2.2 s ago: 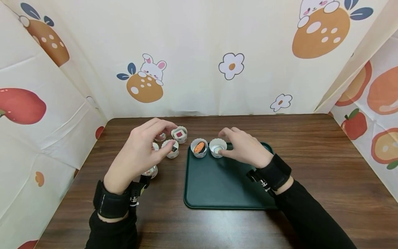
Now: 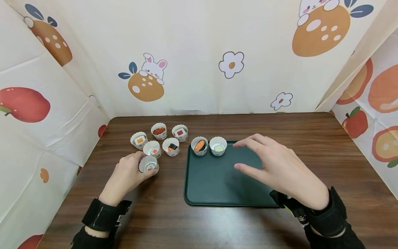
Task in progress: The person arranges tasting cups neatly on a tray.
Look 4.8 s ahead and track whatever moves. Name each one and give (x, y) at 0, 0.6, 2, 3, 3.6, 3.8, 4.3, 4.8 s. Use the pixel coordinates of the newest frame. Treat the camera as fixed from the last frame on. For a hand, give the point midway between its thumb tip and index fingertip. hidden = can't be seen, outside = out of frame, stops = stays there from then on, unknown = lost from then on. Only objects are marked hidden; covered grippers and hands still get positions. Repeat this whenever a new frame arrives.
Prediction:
white paper cup with round pink-and-green sushi roll: (149, 165) (147, 168) (171, 151) (214, 149) (220, 155) stops
left hand: (149, 166) (147, 169) (172, 152) (214, 151) (223, 156) (224, 155) (221, 154) (218, 153)

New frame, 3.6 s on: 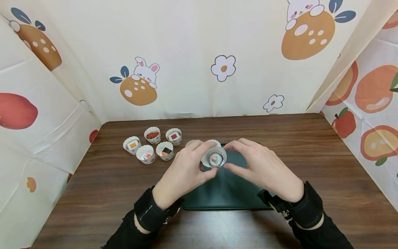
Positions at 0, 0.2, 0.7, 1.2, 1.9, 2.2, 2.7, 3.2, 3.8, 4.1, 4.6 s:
white paper cup with round pink-and-green sushi roll: (214, 157) (215, 157) (216, 156) (216, 155) (222, 154) (224, 155) (228, 156) (230, 157) (230, 152) (232, 148) (233, 147)
left hand: (217, 158) (218, 158) (214, 157) (212, 156) (214, 158) (216, 159) (217, 161) (219, 162) (201, 148) (191, 143) (182, 139)
right hand: (225, 160) (225, 160) (225, 158) (224, 157) (223, 156) (222, 157) (222, 157) (223, 158) (225, 154) (228, 149) (229, 147)

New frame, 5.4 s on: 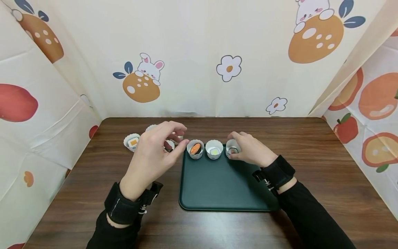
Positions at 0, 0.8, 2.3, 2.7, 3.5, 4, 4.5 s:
left hand: (186, 138) (187, 137) (180, 148) (155, 144) (132, 142) (136, 142) (136, 143)
right hand: (229, 148) (229, 148) (238, 159) (240, 165) (240, 174) stops

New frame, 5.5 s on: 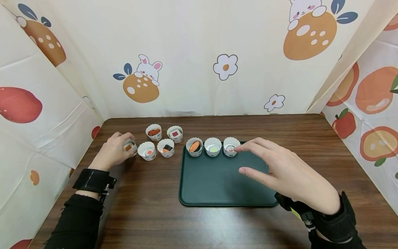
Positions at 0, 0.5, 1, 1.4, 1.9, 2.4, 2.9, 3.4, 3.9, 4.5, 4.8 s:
white paper cup with square yellow-centered sushi: (129, 147) (124, 146) (129, 143) (154, 146) (181, 151) (198, 154) (209, 158) (218, 162) (223, 181) (222, 179) (226, 170)
left hand: (133, 147) (127, 145) (133, 142) (158, 145) (187, 151) (204, 154) (215, 158) (224, 161) (219, 170) (218, 178) (222, 174)
right hand: (238, 164) (238, 164) (240, 163) (241, 161) (240, 160) (240, 159) (237, 159) (232, 163) (225, 172) (222, 179) (229, 164)

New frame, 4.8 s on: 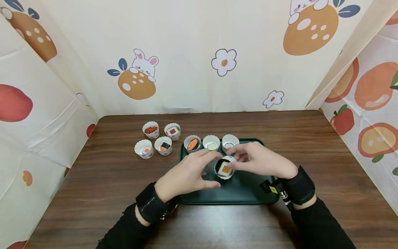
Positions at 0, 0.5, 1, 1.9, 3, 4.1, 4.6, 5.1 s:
white paper cup with square yellow-centered sushi: (225, 168) (222, 161) (222, 158) (229, 158) (253, 149) (249, 145) stops
left hand: (221, 173) (221, 164) (220, 162) (221, 164) (204, 151) (193, 143) (189, 140) (176, 135)
right hand: (228, 162) (230, 154) (225, 154) (221, 160) (249, 148) (244, 145) (245, 144) (250, 141)

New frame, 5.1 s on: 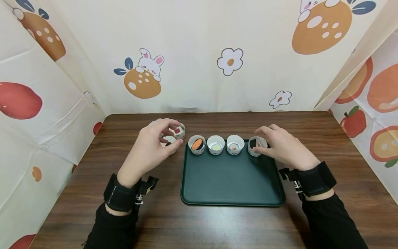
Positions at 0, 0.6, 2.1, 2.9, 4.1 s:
white paper cup with small orange-centered sushi roll: (148, 148) (148, 148) (151, 147) (148, 143) (195, 151)
left hand: (180, 135) (155, 137) (153, 145) (151, 141) (200, 149)
right hand: (255, 142) (254, 144) (253, 154) (253, 154) (238, 162)

